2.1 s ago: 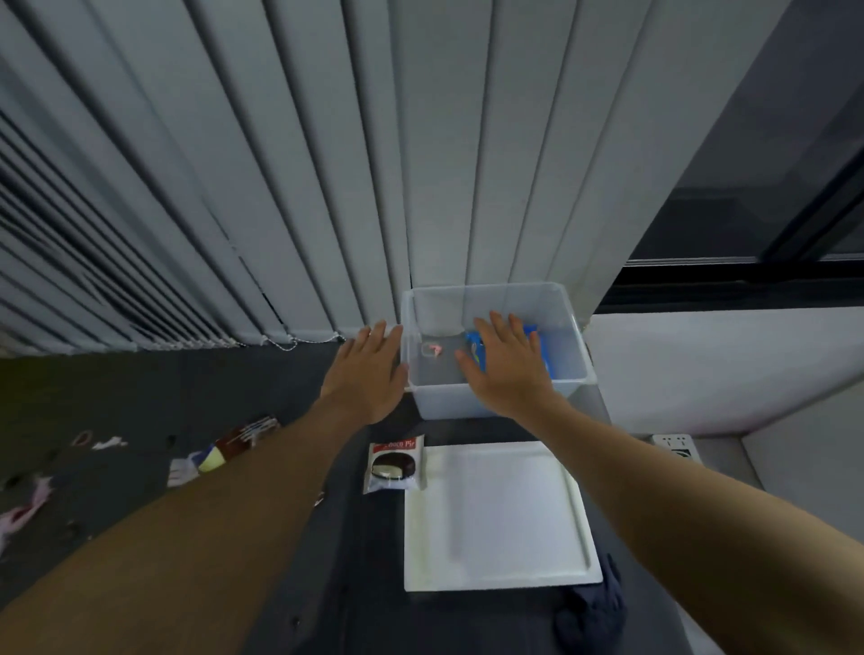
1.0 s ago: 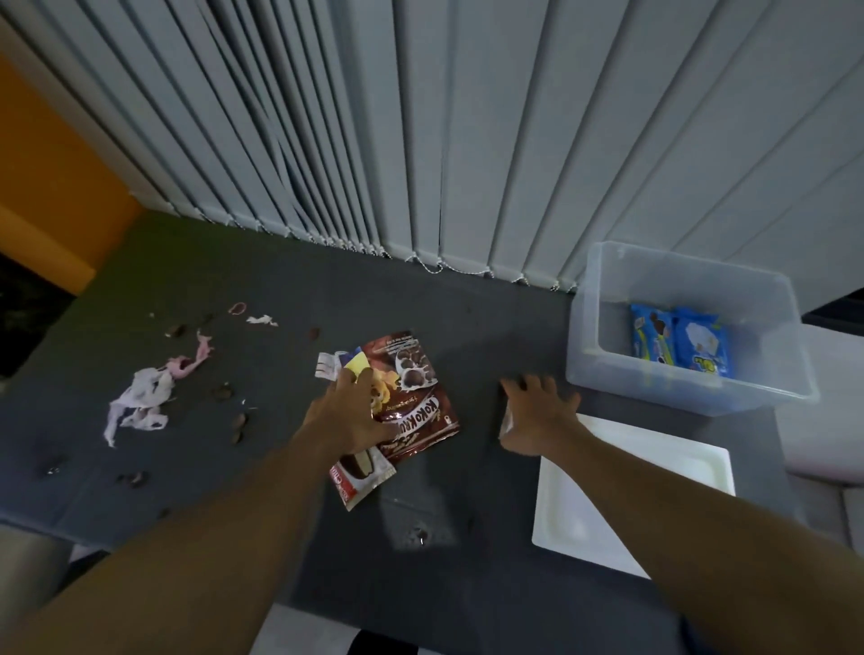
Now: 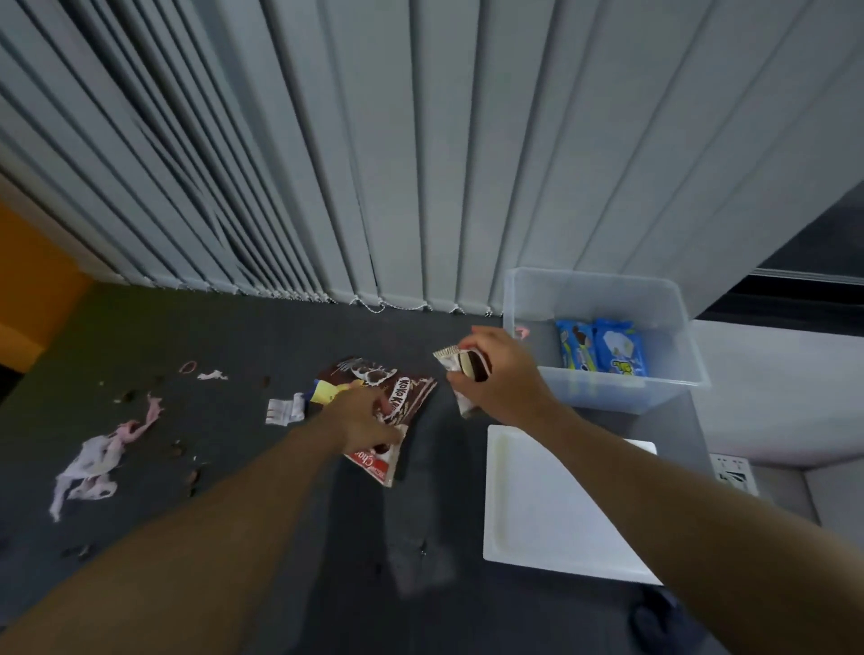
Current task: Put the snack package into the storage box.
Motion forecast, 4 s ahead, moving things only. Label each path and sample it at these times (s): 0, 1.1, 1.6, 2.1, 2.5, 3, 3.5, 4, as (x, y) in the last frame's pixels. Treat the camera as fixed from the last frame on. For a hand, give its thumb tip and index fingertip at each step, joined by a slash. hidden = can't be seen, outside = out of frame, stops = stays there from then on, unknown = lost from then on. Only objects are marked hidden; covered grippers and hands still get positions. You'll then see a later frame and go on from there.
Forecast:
small red and white choco pie packet: (464, 369) (523, 325) (543, 361) stops
small red and white choco pie packet: (379, 458) (449, 358) (460, 319) (545, 331) (526, 372) (527, 337) (539, 347) (539, 347)
left hand: (399, 436)/(389, 415) (459, 326)/(449, 333) (460, 281)/(456, 290) (569, 299)/(560, 305) (563, 349)/(555, 345) (535, 368)/(547, 348) (557, 332)/(566, 300) (464, 311)/(454, 278)
right hand: (453, 375)/(461, 350) (515, 327)/(525, 329) (542, 320)/(550, 298) (637, 341)/(681, 298) (628, 339)/(667, 300) (626, 341)/(672, 297) (635, 330)/(677, 294) (528, 308)/(551, 275)

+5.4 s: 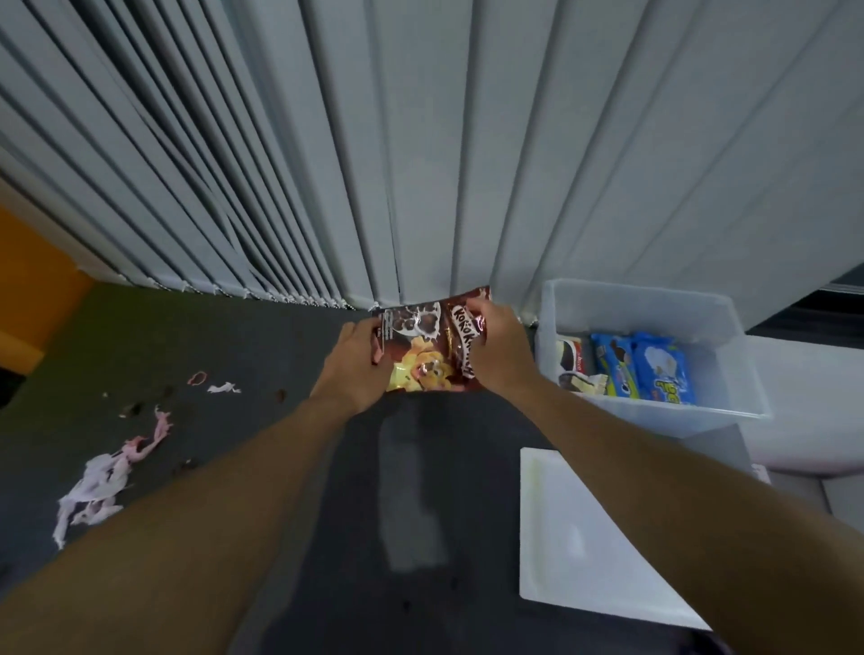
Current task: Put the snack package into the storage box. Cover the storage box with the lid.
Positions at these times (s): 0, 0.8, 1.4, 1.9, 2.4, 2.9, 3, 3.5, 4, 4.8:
brown Koko Krunch cereal bag: (429, 346) (625, 349) (592, 361) (617, 368) (617, 368) (617, 368) (617, 368) (617, 368) (617, 368) hidden
white rectangular box lid: (594, 540) (594, 540) (594, 540) (594, 540) (594, 540) (594, 540) (594, 540) (617, 532) (657, 485) (651, 377)
left hand: (387, 355)/(383, 325) (590, 332)/(580, 290) (570, 336)/(560, 291) (589, 344)/(578, 299) (624, 401)/(619, 357) (594, 497)/(592, 454) (578, 509)/(570, 465) (563, 528)/(555, 482) (573, 472)/(583, 449) (563, 357)/(567, 334)
right hand: (481, 336)/(472, 304) (691, 346)/(679, 321) (580, 386)/(584, 342) (623, 342)/(645, 310) (693, 402)/(705, 365) (702, 511)/(717, 474) (692, 525)/(714, 487) (723, 557)/(717, 502) (781, 506)/(788, 485) (776, 391)/(757, 379)

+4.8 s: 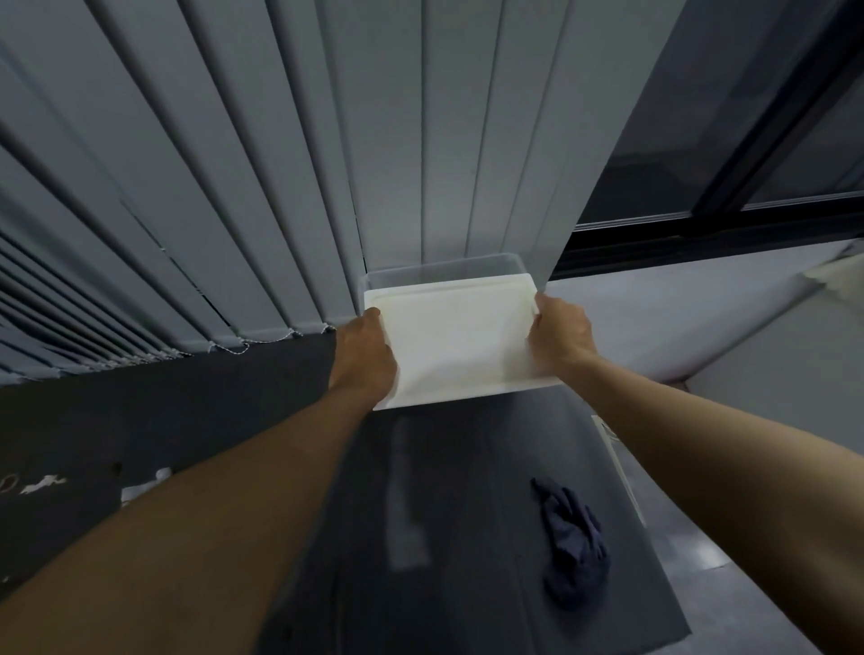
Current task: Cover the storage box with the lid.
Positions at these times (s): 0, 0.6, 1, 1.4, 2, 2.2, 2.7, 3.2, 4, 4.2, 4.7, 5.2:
white rectangular box lid: (459, 339) (448, 309) stops
left hand: (371, 344)/(374, 322) (382, 312)/(365, 282) (403, 305)/(367, 279) (405, 304)/(366, 276) (408, 303)/(366, 277) (407, 303)/(362, 274) (376, 301)/(364, 303) (393, 298)/(365, 270) (399, 304)/(371, 278) (393, 300)/(371, 276) (391, 298)/(372, 273) (419, 308)/(381, 278)
right hand: (549, 321)/(538, 315) (527, 288)/(521, 269) (483, 289)/(510, 262) (480, 283)/(506, 259) (483, 280)/(509, 259) (489, 278)/(511, 259) (532, 276)/(536, 284) (499, 284)/(520, 263) (488, 289)/(512, 281) (480, 294)/(509, 277) (479, 292)/(511, 266) (477, 289)/(509, 268)

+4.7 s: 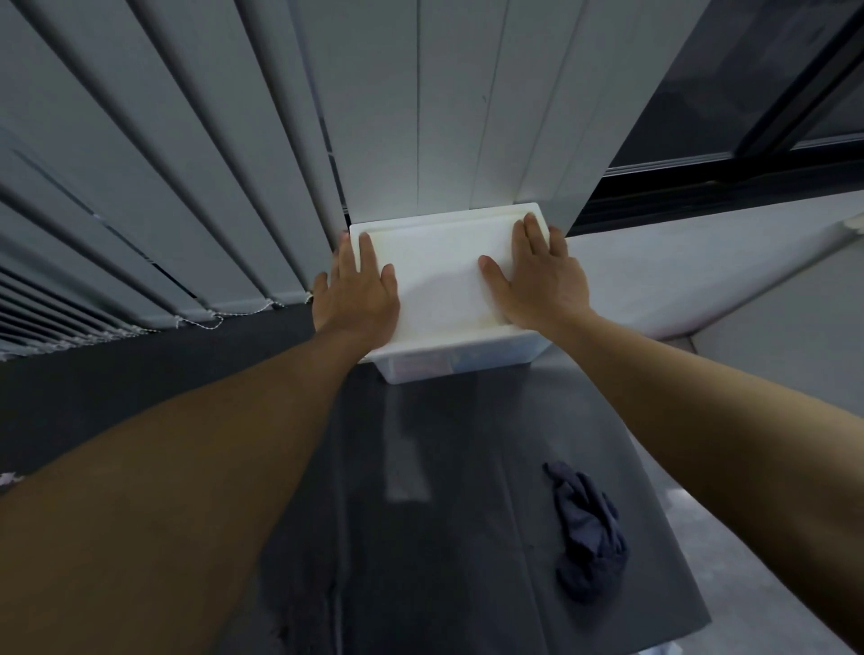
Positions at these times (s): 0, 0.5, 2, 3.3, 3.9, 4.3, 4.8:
left hand: (384, 266)/(359, 235) (417, 278)/(370, 242) (430, 274)/(394, 232) (404, 302)/(383, 259) (405, 325)/(378, 276) (417, 307)/(368, 271) (367, 292)/(358, 272)
right hand: (489, 257)/(526, 223) (487, 254)/(524, 227) (461, 274)/(487, 227) (469, 278)/(490, 239) (462, 313)/(486, 261) (460, 311)/(485, 261) (478, 272)/(514, 240)

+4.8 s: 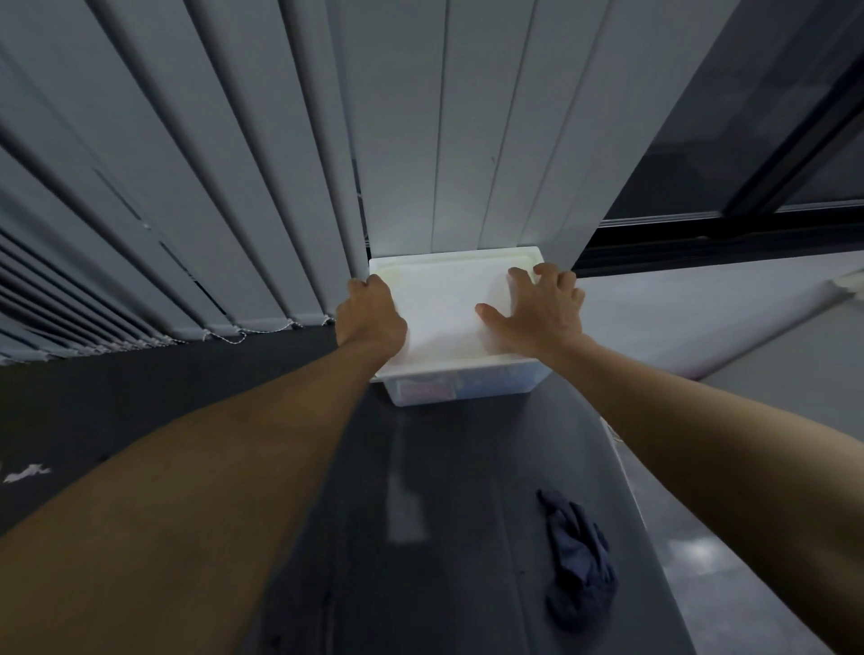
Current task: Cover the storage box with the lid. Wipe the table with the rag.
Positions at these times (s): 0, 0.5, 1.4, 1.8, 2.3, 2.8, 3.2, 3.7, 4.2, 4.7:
dark blue rag: (579, 559) (579, 559) (579, 559) (579, 559) (579, 559) (579, 559) (579, 559) (570, 566) (504, 540) (230, 555)
left hand: (381, 316)/(374, 298) (382, 313)/(368, 275) (308, 359)/(285, 310) (116, 439)/(89, 376) outside (48, 553)/(41, 473) (316, 506)/(308, 441) (421, 534)/(411, 471) (392, 548)/(388, 476) (172, 608)/(156, 546)
right hand: (482, 304)/(515, 278) (479, 303)/(508, 269) (374, 328)/(399, 277) (221, 388)/(257, 323) outside/(38, 420) (163, 496)/(213, 407) (422, 474)/(455, 414) (562, 539)/(565, 507) (509, 523)/(501, 521) (249, 520)/(243, 520)

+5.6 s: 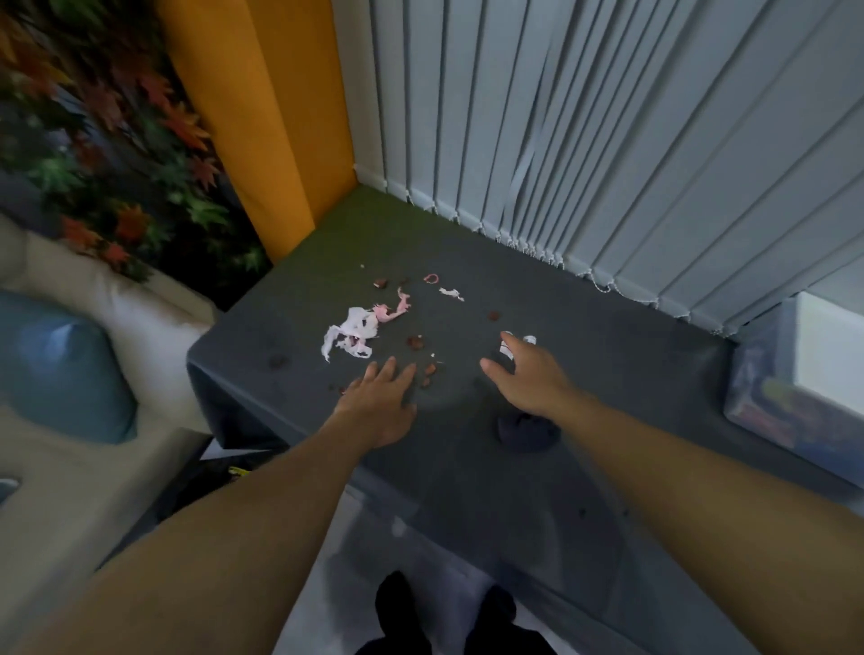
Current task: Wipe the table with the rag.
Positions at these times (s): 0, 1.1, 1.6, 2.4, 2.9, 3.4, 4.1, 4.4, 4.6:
trash bin with black liner: (216, 483) (216, 483) (216, 483) (200, 509) (213, 515) (157, 535) (44, 511) (60, 504) (74, 516)
left hand: (412, 403)/(411, 358) (122, 437)/(93, 400) (52, 493)/(34, 465) (181, 525)/(170, 518) (192, 535)/(173, 537) (107, 579)/(87, 569) outside outside outside
right hand: (481, 359)/(500, 332) (180, 387)/(195, 343) (124, 444)/(148, 408) (226, 494)/(237, 480) (243, 504)/(246, 482) (190, 514)/(193, 472) (108, 469)/(77, 421) (130, 453)/(91, 410) (156, 467)/(120, 421)

